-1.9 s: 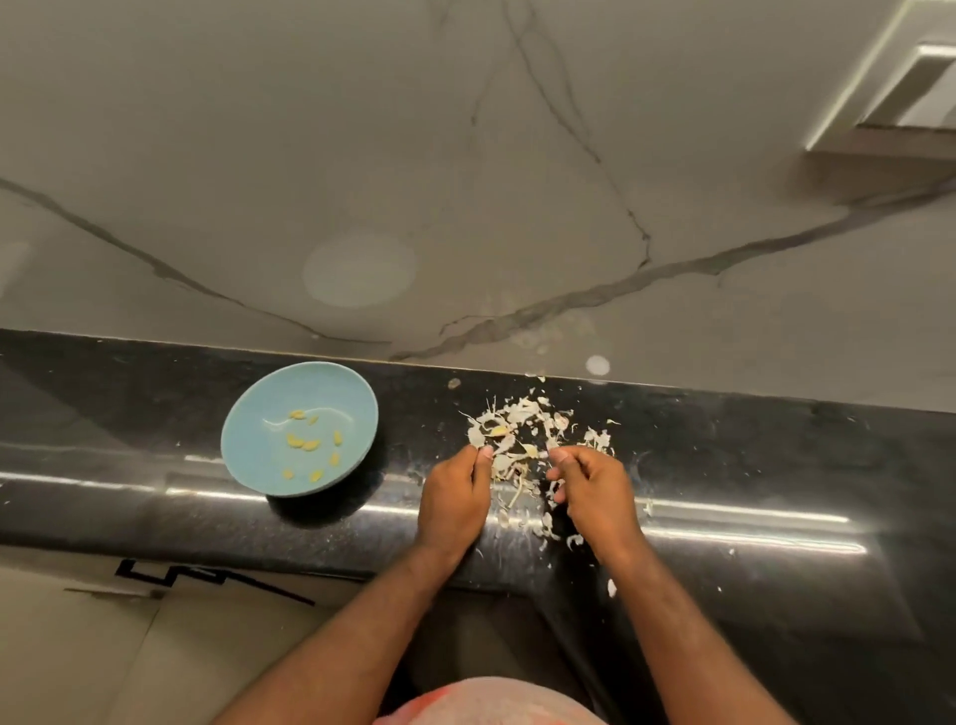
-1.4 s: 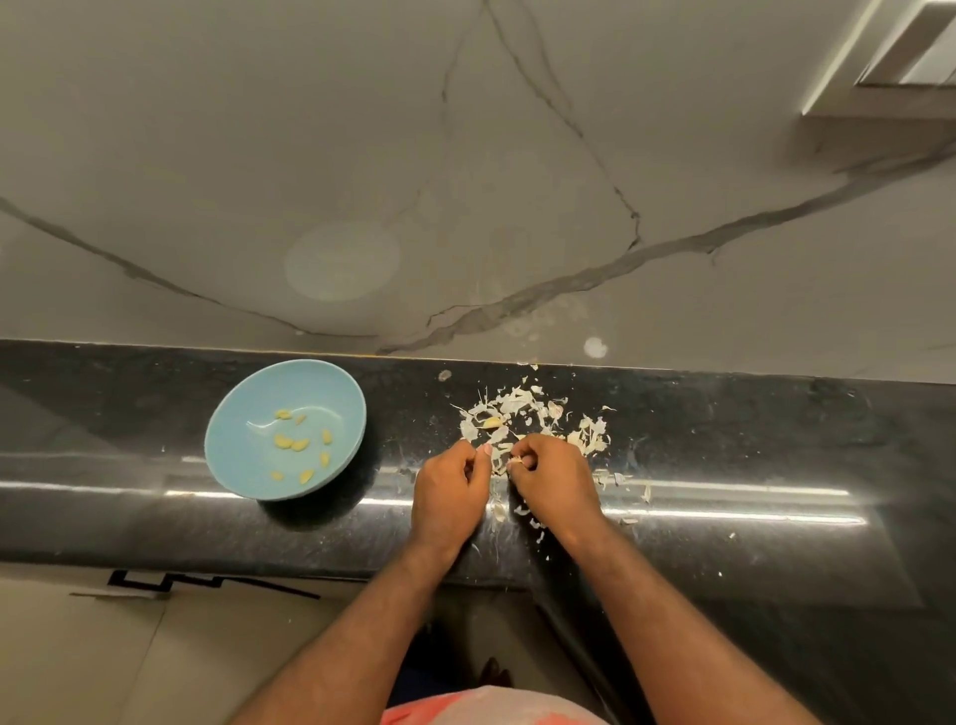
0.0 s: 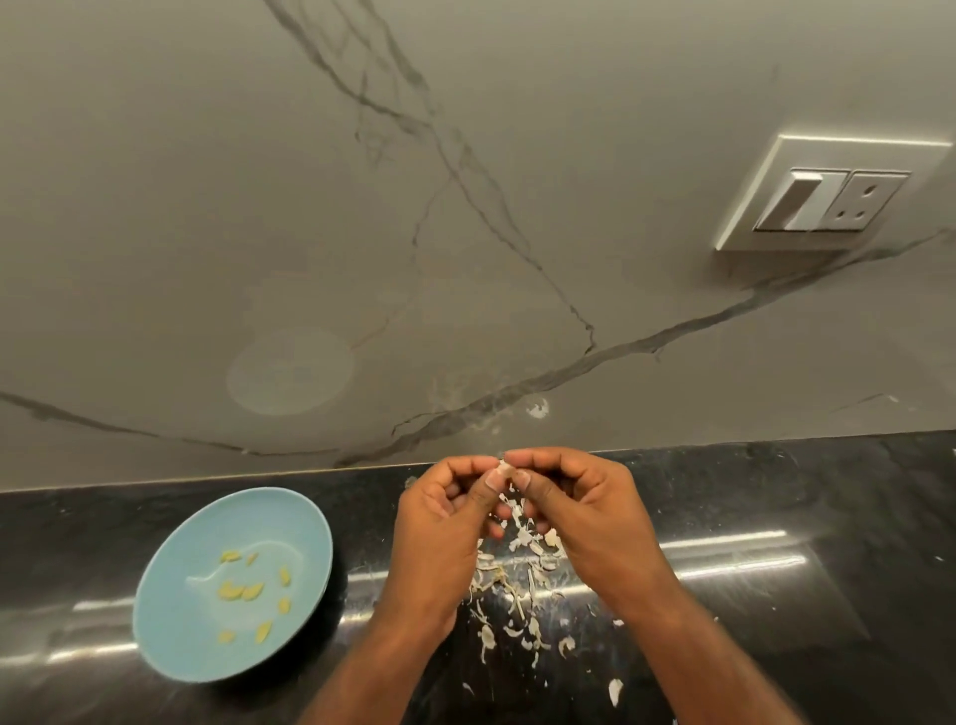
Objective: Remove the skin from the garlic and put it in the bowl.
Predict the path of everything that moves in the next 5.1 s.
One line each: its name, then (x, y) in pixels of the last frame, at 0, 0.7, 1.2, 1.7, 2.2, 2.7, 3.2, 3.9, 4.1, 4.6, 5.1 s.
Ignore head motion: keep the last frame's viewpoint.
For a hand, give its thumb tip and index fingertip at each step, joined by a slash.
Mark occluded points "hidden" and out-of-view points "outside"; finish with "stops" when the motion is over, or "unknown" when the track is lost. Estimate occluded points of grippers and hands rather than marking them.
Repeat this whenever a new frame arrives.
small garlic clove: (505, 469) (509, 456) (504, 444) (519, 435) (480, 434) (487, 442) (504, 445) (515, 447) (514, 448) (505, 452) (497, 460)
left hand: (502, 475)/(505, 466) (505, 459)/(512, 436) (499, 450)/(510, 431) (514, 438)/(518, 422) (470, 430)/(489, 426) (478, 436)/(488, 434) (496, 438)/(503, 442) (508, 445)/(518, 449) (505, 448)/(515, 446) (493, 453)/(505, 445) (505, 464)/(509, 459)
right hand: (516, 476)/(504, 459) (516, 465)/(504, 467) (501, 450)/(499, 456) (523, 436)/(523, 446) (514, 458)/(511, 461) (488, 461)/(485, 441) (509, 448)/(504, 447) (506, 450)/(520, 464) (503, 451)/(517, 464) (506, 449)/(507, 459) (525, 437)/(519, 441)

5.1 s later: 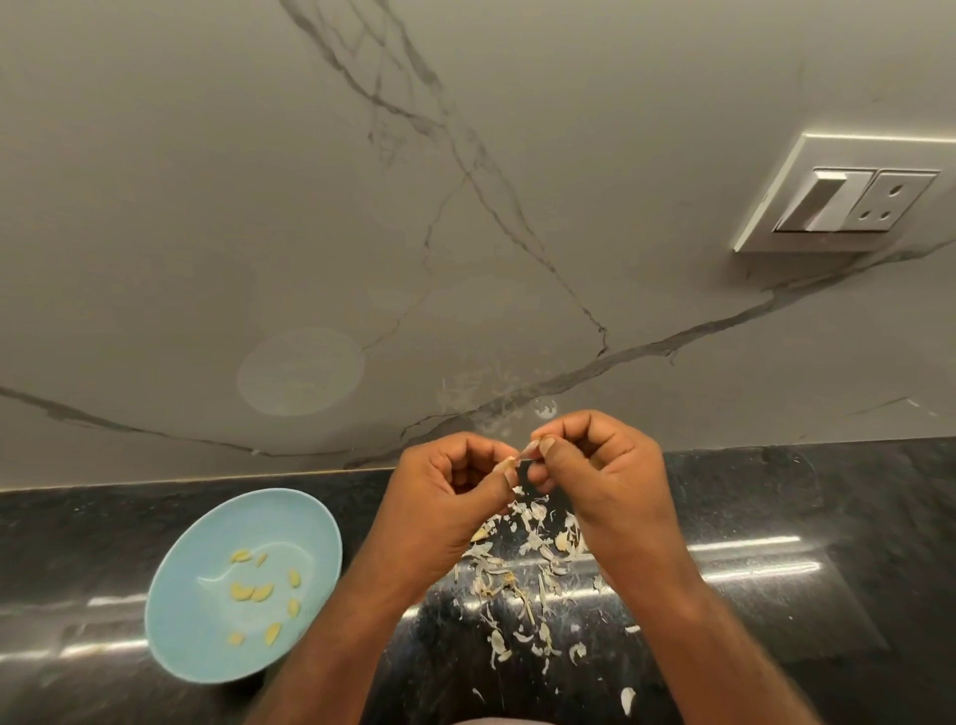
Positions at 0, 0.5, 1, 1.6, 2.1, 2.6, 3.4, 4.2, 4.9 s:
small garlic clove: (509, 465) (500, 436) (506, 441) (508, 443) (509, 456) (503, 460) (536, 444) (517, 458) (515, 461)
left hand: (518, 470)/(522, 465) (497, 446)/(518, 434) (506, 449)/(512, 430) (508, 453)/(510, 443) (504, 462)/(518, 466) (509, 458)/(506, 468) (484, 454)/(487, 467) (515, 463)/(524, 464) (510, 461)/(514, 466)
right hand: (538, 442)/(532, 446) (538, 456)/(541, 440) (518, 462)/(509, 453) (515, 463)/(507, 438) (518, 472)/(508, 447) (506, 478)/(498, 454) (543, 455)/(526, 438) (528, 471)/(519, 448) (524, 474)/(515, 452)

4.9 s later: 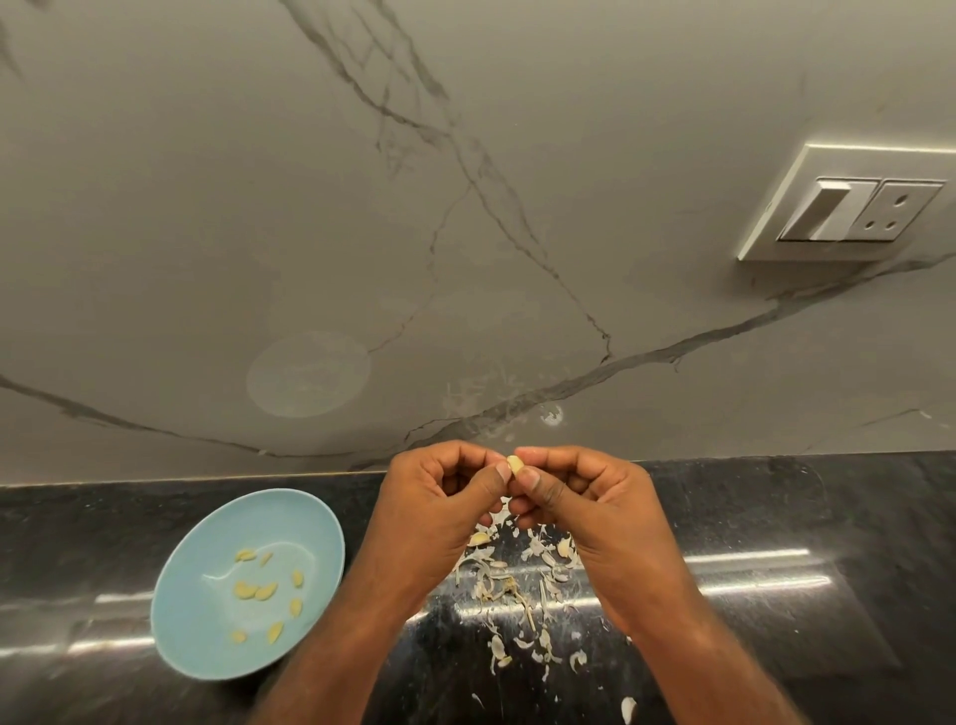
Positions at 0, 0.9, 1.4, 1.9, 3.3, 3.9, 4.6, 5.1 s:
small garlic clove: (515, 465) (513, 476) (521, 462) (540, 451) (514, 483) (513, 478) (536, 457) (525, 461)
left hand: (511, 465)/(515, 470) (503, 472)/(516, 478) (495, 469)/(506, 485) (483, 467)/(504, 456) (520, 487)/(523, 485) (517, 480)/(511, 489) (500, 461)/(494, 473) (521, 471)/(529, 465)
right hand: (525, 478)/(516, 456) (523, 483)/(514, 463) (523, 474)/(513, 456) (537, 471)/(532, 442) (520, 499)/(511, 472) (518, 493)/(506, 470) (544, 459)/(529, 446) (538, 462)/(531, 460)

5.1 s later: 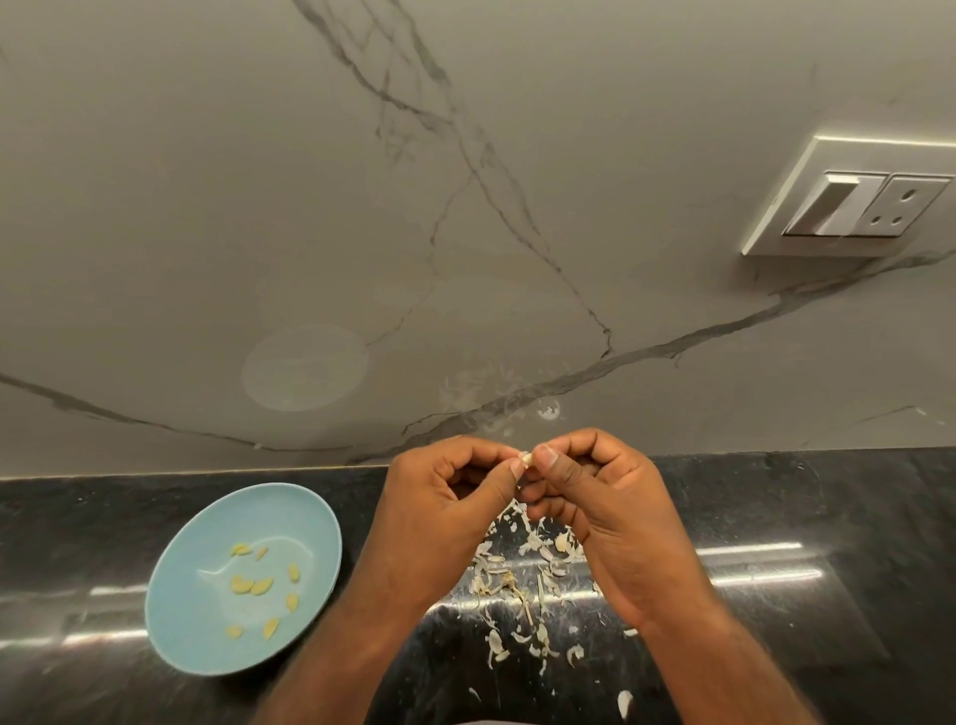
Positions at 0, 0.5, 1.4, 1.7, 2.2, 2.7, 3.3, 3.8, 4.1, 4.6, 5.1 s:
small garlic clove: (526, 457) (518, 468) (534, 465) (538, 467) (543, 445) (518, 455) (508, 454) (516, 470) (518, 472) (513, 458) (513, 476)
left hand: (522, 467)/(530, 461) (515, 471)/(516, 481) (486, 455)/(495, 470) (508, 462)/(515, 468) (508, 471)/(520, 468) (512, 457)/(522, 453) (505, 445)/(514, 456) (508, 461)/(521, 456) (511, 460)/(525, 454) (500, 456)/(508, 442) (515, 469)/(502, 519)
right hand: (539, 459)/(532, 456) (529, 467)/(528, 459) (537, 469)/(531, 455) (537, 460)/(535, 457) (549, 448)/(545, 435) (520, 466)/(518, 442) (518, 467)/(511, 461) (546, 453)/(542, 443) (526, 458)/(520, 444) (529, 460)/(521, 427) (515, 489)/(506, 489)

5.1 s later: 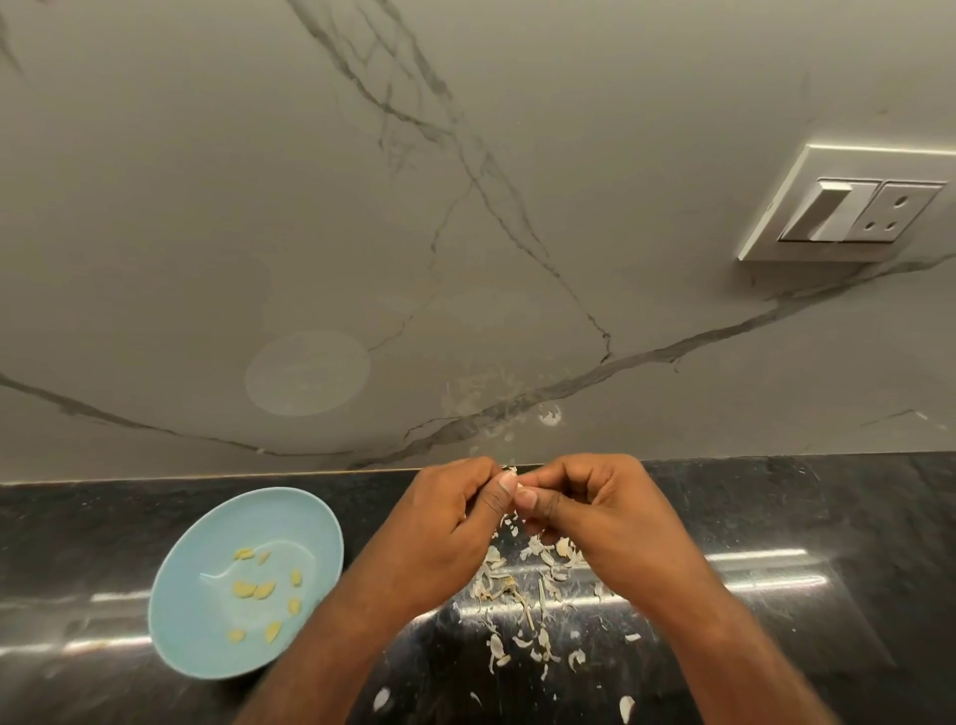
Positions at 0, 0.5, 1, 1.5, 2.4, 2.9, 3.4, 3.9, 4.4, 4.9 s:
small garlic clove: (514, 478) (499, 471) (507, 466) (513, 465) (518, 462) (514, 462) (510, 458) (507, 460) (503, 456) (488, 452)
left hand: (515, 472)/(503, 522) (499, 462)/(501, 504) (500, 443)/(507, 494) (502, 450)/(499, 482) (514, 453)/(523, 465) (510, 461)/(488, 419) (506, 471)/(513, 447) (506, 469)/(520, 433) (503, 464)/(514, 427) (481, 453)/(494, 435)
right hand: (515, 491)/(506, 492) (516, 479)/(500, 470) (511, 469)/(501, 461) (522, 471)/(503, 480) (519, 463)/(508, 471) (509, 476)/(508, 457) (511, 474)/(511, 463) (517, 470)/(508, 468) (511, 463)/(511, 473) (553, 461)/(547, 430)

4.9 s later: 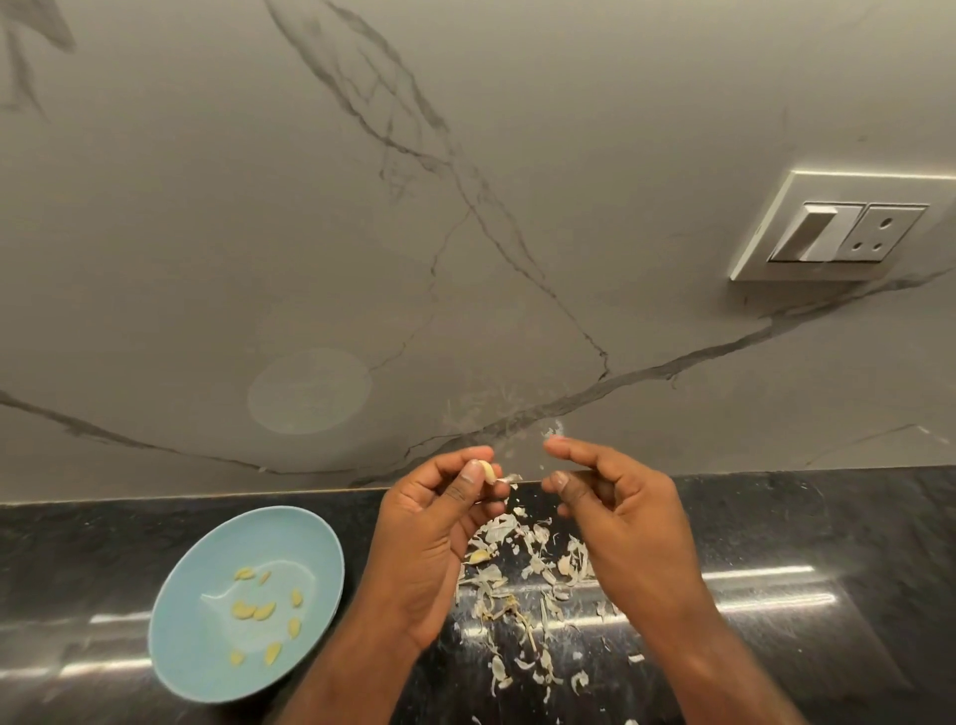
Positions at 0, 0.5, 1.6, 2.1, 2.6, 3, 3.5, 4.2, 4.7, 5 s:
small garlic clove: (487, 471) (483, 468) (495, 473) (508, 485) (500, 498) (510, 495) (511, 493) (356, 547) (281, 573) (281, 573)
left hand: (480, 472)/(492, 454) (474, 468)/(483, 449) (486, 480)/(490, 463) (503, 497)/(496, 468) (496, 511)/(488, 461) (497, 494)/(469, 466) (441, 509)/(457, 502) (414, 607)/(407, 582) (422, 592)/(434, 570) (436, 607)/(455, 580)
right hand: (552, 479)/(544, 449) (508, 503)/(515, 502) (566, 465)/(592, 478) (514, 501)/(508, 481) (505, 512)/(500, 496) (522, 491)/(504, 497) (510, 495)/(509, 475) (368, 467)/(323, 521) (412, 499)/(399, 525) (531, 555)/(506, 539)

